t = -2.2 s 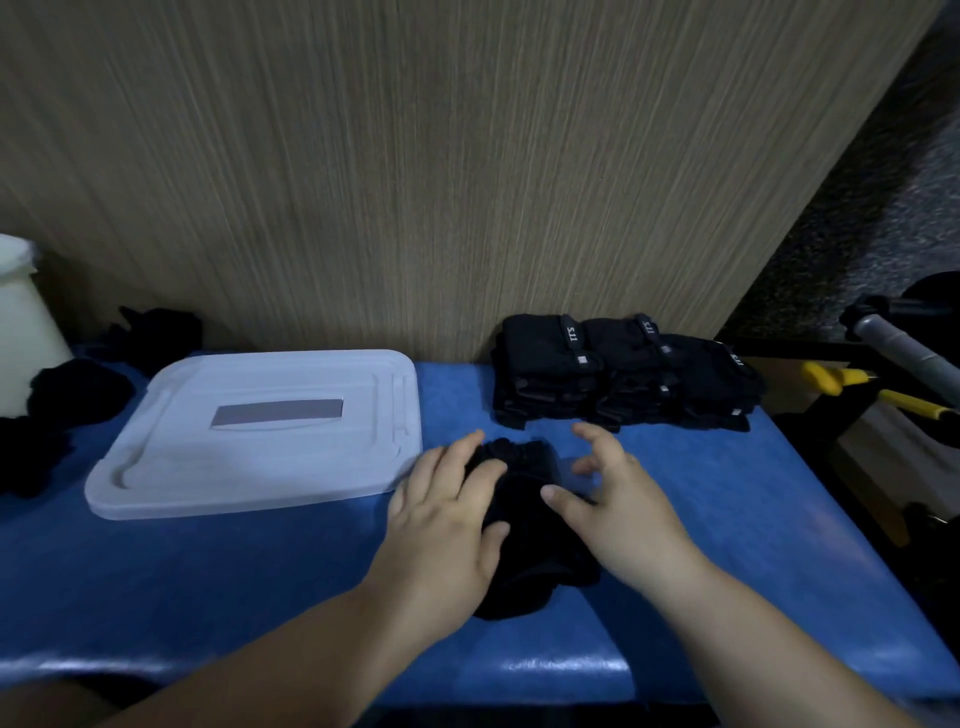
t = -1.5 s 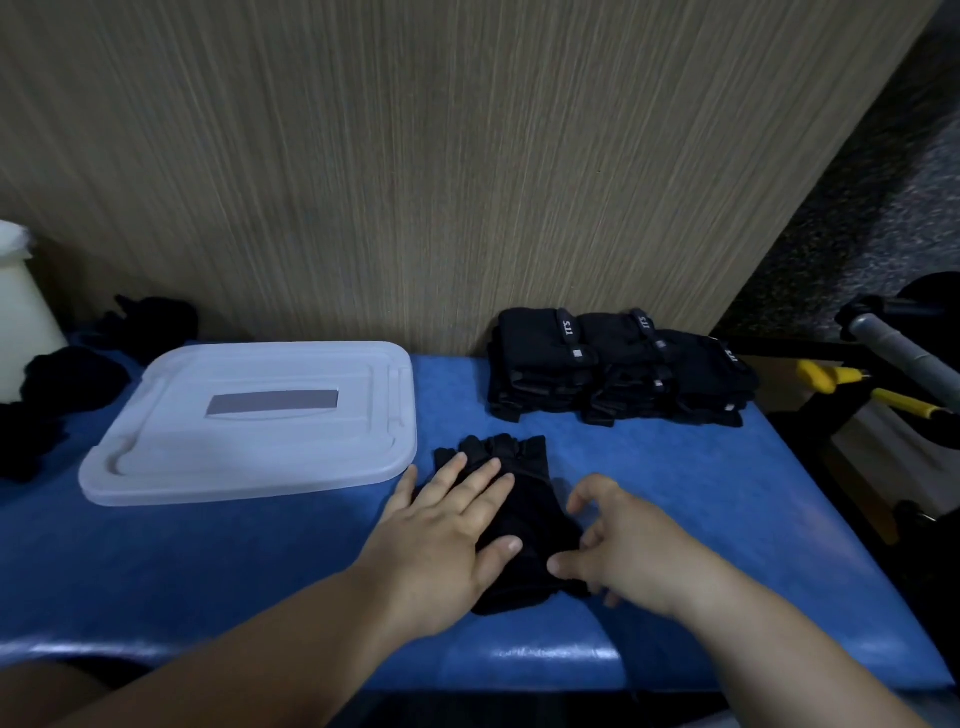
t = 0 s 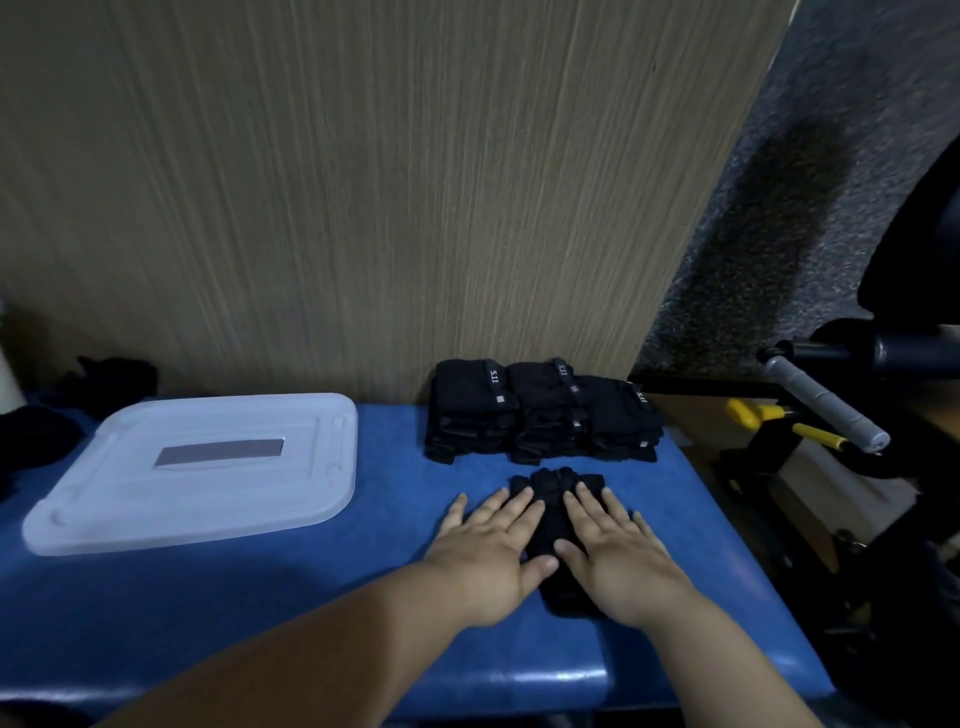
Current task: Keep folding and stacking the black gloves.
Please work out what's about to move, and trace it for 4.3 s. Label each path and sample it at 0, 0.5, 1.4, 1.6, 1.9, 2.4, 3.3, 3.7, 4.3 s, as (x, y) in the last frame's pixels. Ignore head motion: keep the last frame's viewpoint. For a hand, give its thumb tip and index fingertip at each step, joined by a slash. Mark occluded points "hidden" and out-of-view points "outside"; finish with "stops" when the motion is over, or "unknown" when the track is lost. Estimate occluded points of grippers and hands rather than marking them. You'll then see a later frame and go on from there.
black fingerless glove: (561, 537) (575, 524) stops
black fingerless glove: (114, 383) (114, 383) (114, 383) (114, 383) (99, 380) (224, 407) (422, 498) (427, 494) (429, 481)
left hand: (550, 554)/(541, 495) (391, 489)/(390, 465) (89, 434)/(64, 408) (89, 435)/(72, 403) (92, 434)/(76, 405) (205, 426)/(203, 402) (403, 492)/(382, 495) (396, 488)/(361, 508) (401, 501)/(424, 490)
right hand: (560, 533)/(569, 484) (436, 499)/(429, 476) (125, 397)/(128, 359) (124, 389)/(110, 349) (127, 380)/(136, 371) (245, 416)/(235, 417) (426, 529)/(436, 518) (456, 504)/(467, 500) (446, 492)/(457, 476)

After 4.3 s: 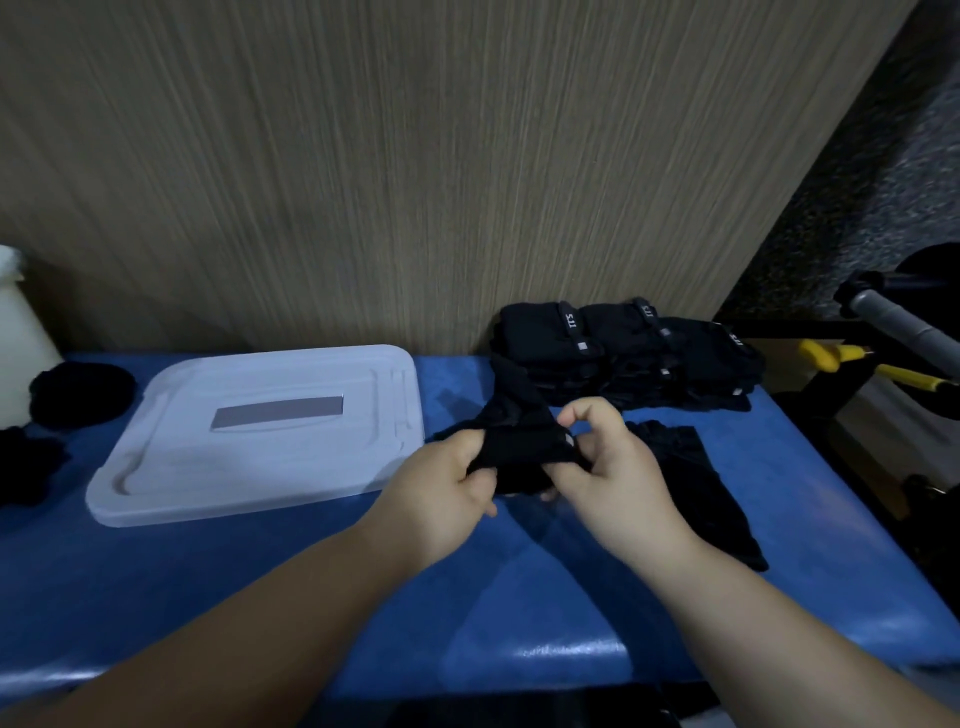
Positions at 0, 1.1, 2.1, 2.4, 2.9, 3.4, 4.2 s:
black fingerless glove: (701, 489) (701, 489) (701, 489) (701, 489) (661, 501) (601, 494) (556, 494)
black fingerless glove: (518, 440) (527, 494) (526, 508) (545, 513) (551, 510) (531, 519) (531, 524)
left hand: (489, 462)/(512, 450) (492, 450)/(501, 437) (520, 516)/(515, 450) (532, 504)/(535, 443) (557, 540)/(570, 475) (537, 489)/(556, 488) (523, 473)/(517, 487)
right hand: (540, 452)/(557, 435) (555, 455)/(557, 418) (529, 514)/(534, 444) (635, 425)/(623, 396) (663, 488)/(684, 459) (599, 442)/(595, 428) (574, 462)/(579, 479)

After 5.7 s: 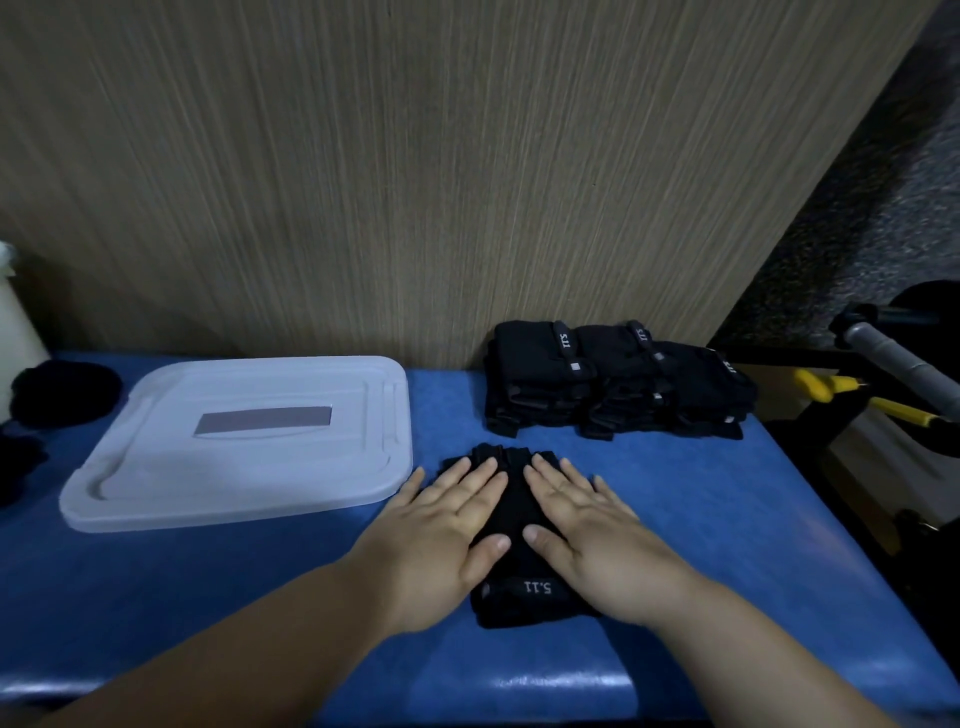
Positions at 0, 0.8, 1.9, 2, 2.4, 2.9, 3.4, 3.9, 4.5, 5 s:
black fingerless glove: (518, 531) (525, 531) (526, 492) (523, 494) (518, 504) (506, 512) (509, 517) (510, 516) (626, 440) (728, 344)
black fingerless glove: (507, 543) (515, 544) (523, 504) (519, 506) (515, 516) (508, 524) (503, 527) (502, 526) (627, 454) (731, 356)
left hand: (504, 529)/(507, 461) (464, 568)/(511, 510) (498, 491)/(489, 463) (486, 474)/(478, 444) (467, 467)/(459, 422) (495, 531)/(488, 445) (473, 494)/(454, 476) (499, 500)/(453, 466) (633, 407)/(617, 406) (677, 320)/(660, 307)
right hand: (523, 522)/(522, 457) (598, 530)/(547, 516) (554, 488)/(598, 526) (555, 487)/(595, 527) (559, 499)/(578, 529) (520, 505)/(511, 456) (515, 518)/(525, 453) (512, 545)/(529, 515) (642, 422)/(635, 416) (742, 317)/(764, 326)

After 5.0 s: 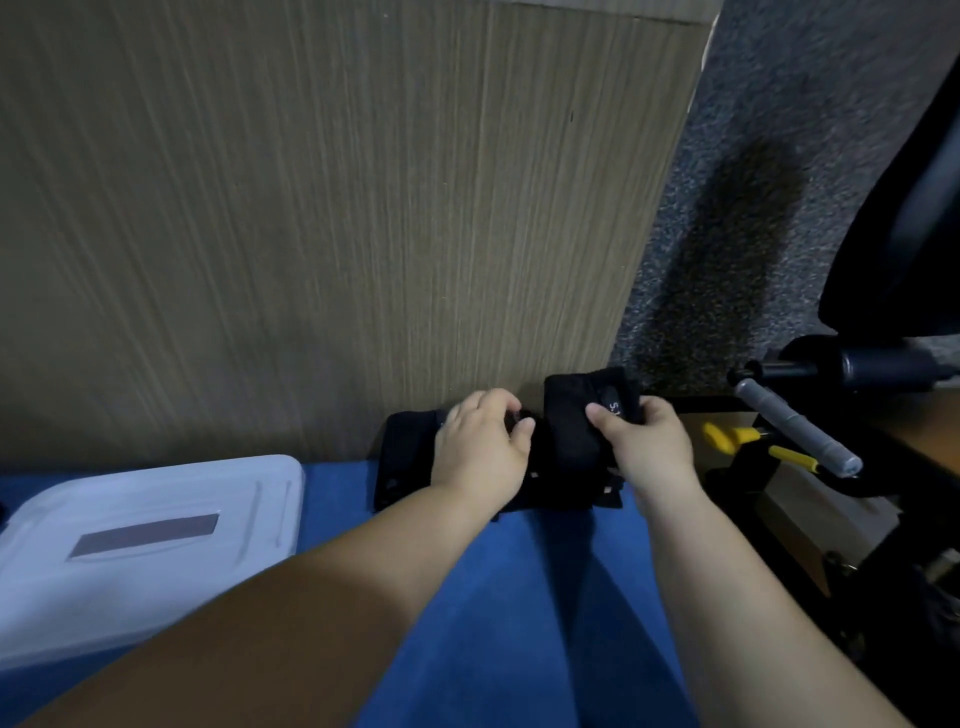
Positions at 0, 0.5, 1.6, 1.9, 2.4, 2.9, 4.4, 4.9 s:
black fingerless glove: (585, 423) (576, 432) (568, 449) (568, 435) stops
black fingerless glove: (581, 437) (573, 442) (566, 458) hidden hidden hidden hidden hidden
black fingerless glove: outside outside outside outside outside outside (298, 607) (310, 591)
left hand: (524, 410)/(514, 397) (504, 438)/(490, 407) (515, 445)/(498, 416) (499, 420)/(482, 397) (265, 474)/(266, 463) outside (302, 599)/(310, 562) (317, 579)/(307, 523)
right hand: (584, 401)/(605, 407) (571, 411)/(597, 414) (551, 433)/(545, 412) (557, 411)/(550, 399) (330, 488)/(328, 488) outside (317, 609)/(323, 560) (336, 571)/(335, 592)

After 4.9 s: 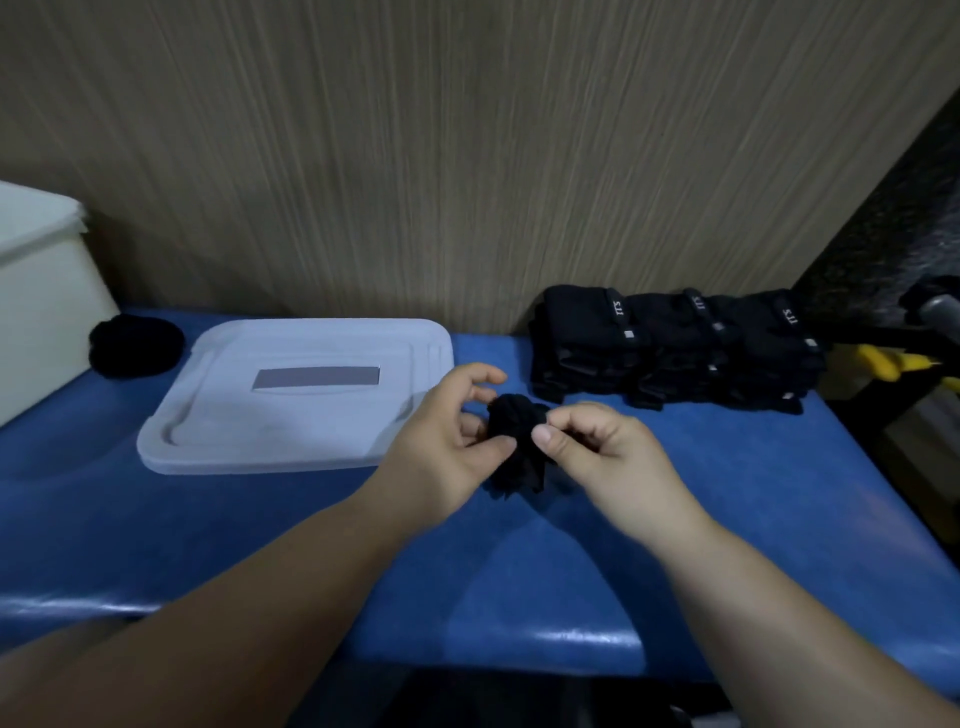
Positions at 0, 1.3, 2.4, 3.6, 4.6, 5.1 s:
black fingerless glove: (519, 443) (542, 441) (553, 478) (560, 472) (578, 479) (572, 511)
left hand: (510, 435)/(509, 377) (496, 411)/(505, 426) (482, 409)/(484, 396) (474, 399)/(496, 393) (509, 443)/(495, 434) (551, 474)/(554, 472)
right hand: (532, 430)/(537, 449) (529, 453)/(545, 413) (569, 439)/(565, 428) (555, 433)/(542, 421) (611, 475)/(585, 451) (587, 470)/(592, 393)

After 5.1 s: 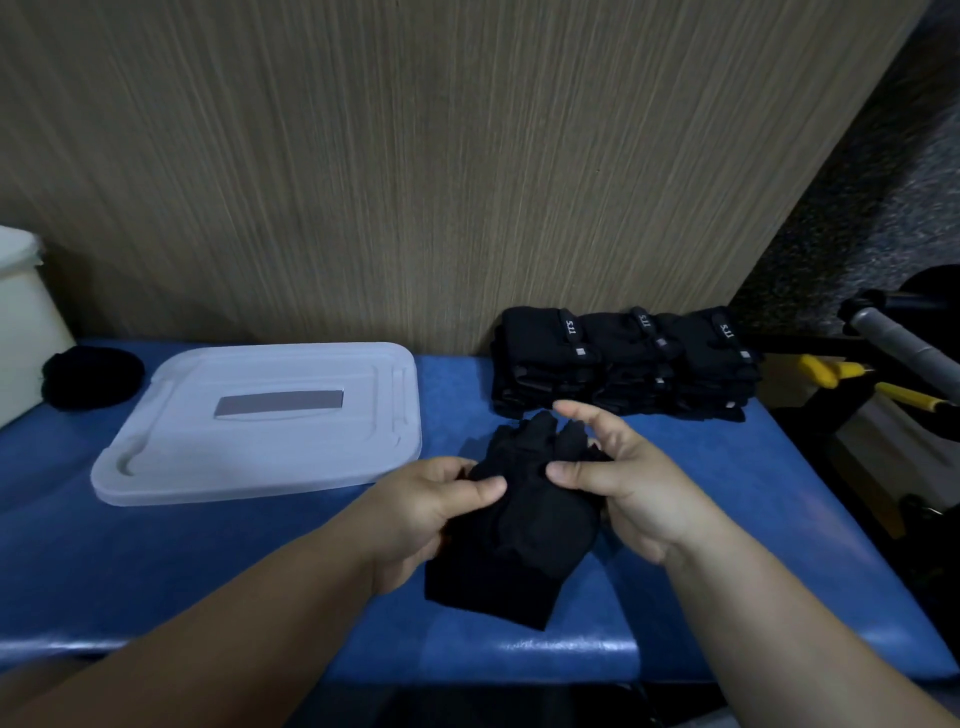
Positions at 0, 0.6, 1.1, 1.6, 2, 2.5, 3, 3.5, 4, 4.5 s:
black fingerless glove: (522, 521) (515, 502) (524, 518) (525, 519) (593, 516) (647, 506) (638, 488) stops
black fingerless glove: (91, 377) (91, 377) (91, 377) (91, 377) (91, 377) (91, 377) (91, 377) (91, 377) (94, 377) (154, 355)
left hand: (505, 487)/(511, 486) (496, 452)/(488, 446) (513, 493)/(519, 444) (509, 526)/(510, 460) (580, 524)/(576, 458) (655, 520)/(645, 461) (572, 496)/(560, 426) (220, 406)/(221, 387) (87, 396)/(56, 383) (101, 349)/(117, 358)
right hand: (540, 482)/(544, 408) (532, 473)/(521, 451) (527, 483)/(533, 421) (535, 482)/(562, 424) (611, 476)/(608, 433) (662, 490)/(660, 442) (627, 457)/(613, 437) (316, 430)/(303, 422) (107, 376)/(134, 334) (142, 351)/(146, 319)

